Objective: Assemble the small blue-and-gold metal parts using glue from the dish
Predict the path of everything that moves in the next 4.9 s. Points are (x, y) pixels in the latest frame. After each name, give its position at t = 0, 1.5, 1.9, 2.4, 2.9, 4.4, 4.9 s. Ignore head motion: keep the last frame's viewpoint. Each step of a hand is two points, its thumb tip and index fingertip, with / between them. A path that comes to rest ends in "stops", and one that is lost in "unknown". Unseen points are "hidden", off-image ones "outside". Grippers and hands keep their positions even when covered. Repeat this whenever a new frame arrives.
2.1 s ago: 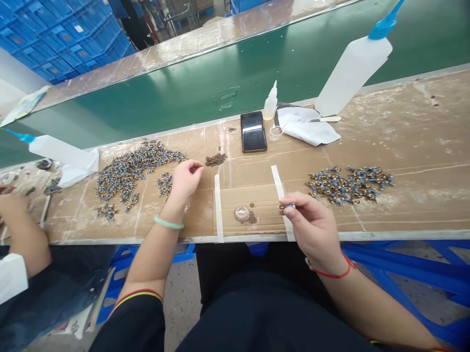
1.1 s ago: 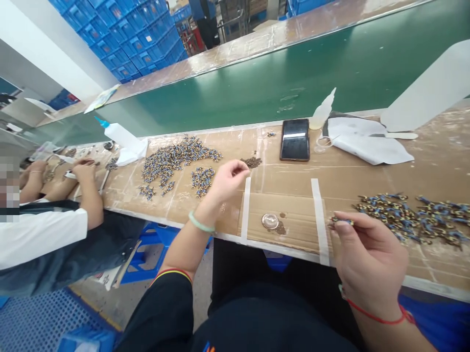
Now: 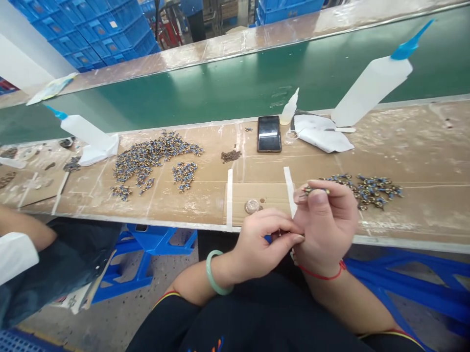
small blue-and-gold part: (314, 191) (274, 204) (263, 211) (265, 211) (272, 205) (264, 213) (261, 224)
tiny brown piece: hidden (237, 214) (233, 215) (232, 215) (244, 217) (252, 220) (251, 226)
left hand: (316, 239)/(302, 244) (240, 218)/(237, 220) (234, 219)/(233, 218) (233, 221)/(233, 219) (249, 219)/(245, 217) (250, 224)/(248, 220) unknown
right hand: (312, 186)/(305, 187) (269, 203)/(265, 204) (261, 211)/(257, 211) (265, 211)/(258, 210) (271, 201)/(267, 205) (265, 210)/(257, 214) (257, 225)/(251, 221)

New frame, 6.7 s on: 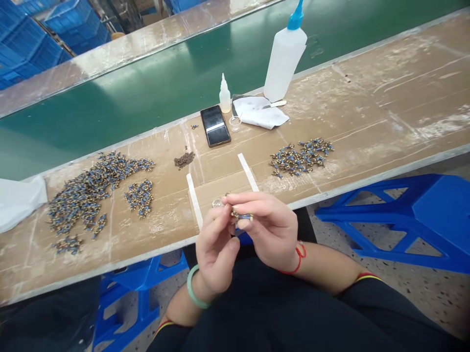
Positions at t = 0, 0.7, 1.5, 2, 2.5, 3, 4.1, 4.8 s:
small blue-and-gold part: (242, 216) (248, 207) hidden hidden hidden hidden hidden hidden
small blue-and-gold part: hidden hidden hidden (141, 220) (234, 217) (252, 194) (244, 190) (219, 173)
tiny brown piece: (233, 212) (239, 205) hidden hidden hidden hidden hidden hidden
tiny brown piece: hidden hidden hidden hidden hidden hidden (181, 179) (227, 207)
left hand: (233, 243)/(220, 213) (250, 244)/(232, 206) (161, 216)/(167, 210) (146, 217)/(146, 221) (228, 217)/(231, 227) (174, 176)/(178, 176) (180, 176)/(181, 186) (225, 208)/(228, 211)
right hand: (237, 222)/(231, 212) (243, 210)/(238, 206) (291, 163)/(292, 151) (293, 172)/(283, 161) (224, 220)/(222, 218) (253, 197)/(248, 194) (242, 189)/(239, 188) (220, 170)/(218, 168)

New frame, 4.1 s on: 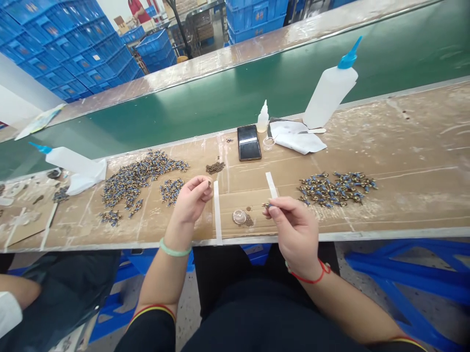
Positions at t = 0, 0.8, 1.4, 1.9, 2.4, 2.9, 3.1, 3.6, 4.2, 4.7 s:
small blue-and-gold part: (268, 206) (248, 185) (299, 177) (252, 199) (272, 188) (260, 202) (251, 211) (248, 217) (245, 220) (245, 219)
tiny brown piece: (210, 183) (250, 218) hidden hidden hidden (234, 228) (221, 225) (205, 219) stops
left hand: (211, 181)/(209, 189) (249, 218)/(251, 222) (274, 231)/(273, 235) (272, 234)/(256, 232) (265, 232)/(263, 236) (234, 227)/(240, 232) (222, 224)/(230, 229) (204, 218)/(209, 218) stops
right hand: (267, 205)/(264, 203) (250, 183)/(248, 180) (299, 189)/(295, 181) (240, 211)/(235, 207) (276, 194)/(270, 189) (259, 204)/(256, 200) (249, 212)/(248, 206) (251, 216)/(246, 221) stops

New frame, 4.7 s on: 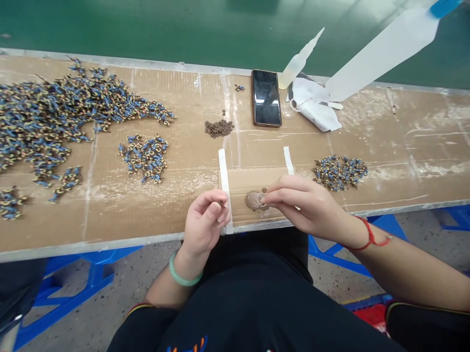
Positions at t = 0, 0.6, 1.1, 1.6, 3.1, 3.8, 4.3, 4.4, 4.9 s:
small blue-and-gold part: (263, 203) (263, 205) (288, 226) (303, 258) (290, 228) (324, 230) (296, 176) (304, 169) hidden
tiny brown piece: (222, 203) (226, 203) (262, 222) (295, 254) (297, 231) (321, 227) hidden hidden hidden
left hand: (220, 204)/(225, 202) (225, 203)/(226, 200) (260, 225)/(263, 222) (295, 259)/(294, 254) (303, 275)/(318, 218) (309, 255)/(328, 220) (227, 199)/(220, 171) (173, 185)/(172, 176) (134, 179)/(135, 182)
right hand: (272, 199)/(263, 206) (274, 203)/(263, 212) (298, 229)/(293, 242) (307, 260)/(308, 282) (292, 241)/(294, 248) (311, 230)/(340, 248) (293, 185)/(295, 180) (298, 176)/(303, 170) (309, 184)/(310, 185)

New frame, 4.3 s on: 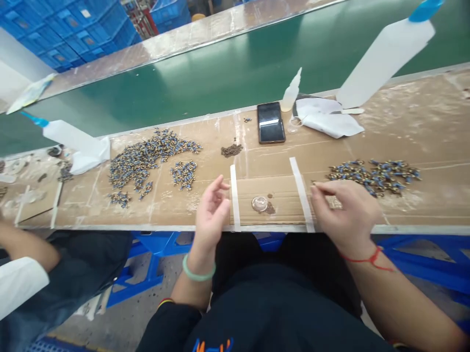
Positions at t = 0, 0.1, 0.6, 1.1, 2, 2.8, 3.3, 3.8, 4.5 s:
small blue-and-gold part: (314, 184) (329, 177) hidden hidden hidden hidden hidden hidden hidden
small blue-and-gold part: hidden hidden (176, 189) (249, 206) (264, 212) (202, 205) (208, 221) (213, 232) (217, 230)
small white-handled knife: (350, 111) (350, 111) (350, 111) (350, 111) (350, 111) (339, 110) hidden hidden (228, 235)
left hand: (230, 198)/(227, 179) (198, 191)/(199, 185) (179, 189)/(179, 192) (246, 208)/(246, 211) (265, 217)/(264, 211) (207, 196)/(202, 205) unknown
right hand: (313, 193)/(313, 188) (324, 185)/(326, 178) (330, 191)/(329, 192) (248, 210)/(239, 203) (266, 216)/(270, 198) (333, 106)/(339, 101) unknown

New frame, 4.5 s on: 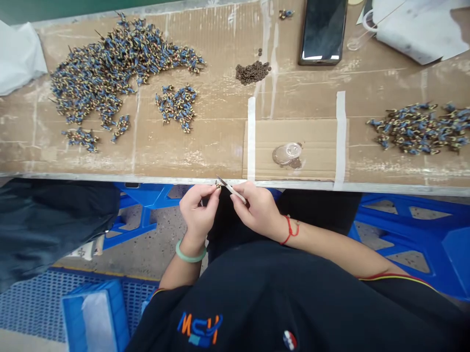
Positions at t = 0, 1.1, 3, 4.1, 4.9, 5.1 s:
small blue-and-gold part: (218, 186) (218, 184) (249, 139) (296, 134) (324, 122) (319, 124)
small white-handled knife: (233, 191) (225, 187) (259, 138) outside stops
left hand: (217, 188)/(219, 191) (218, 187)/(219, 192) (250, 133)/(247, 116) (302, 128)/(282, 134) (213, 76)/(215, 79) (215, 78)/(215, 81)
right hand: (234, 196)/(230, 195) (233, 196)/(229, 204) (248, 123)/(243, 117) (290, 144)/(290, 137) (316, 121)/(312, 118) (313, 125)/(311, 121)

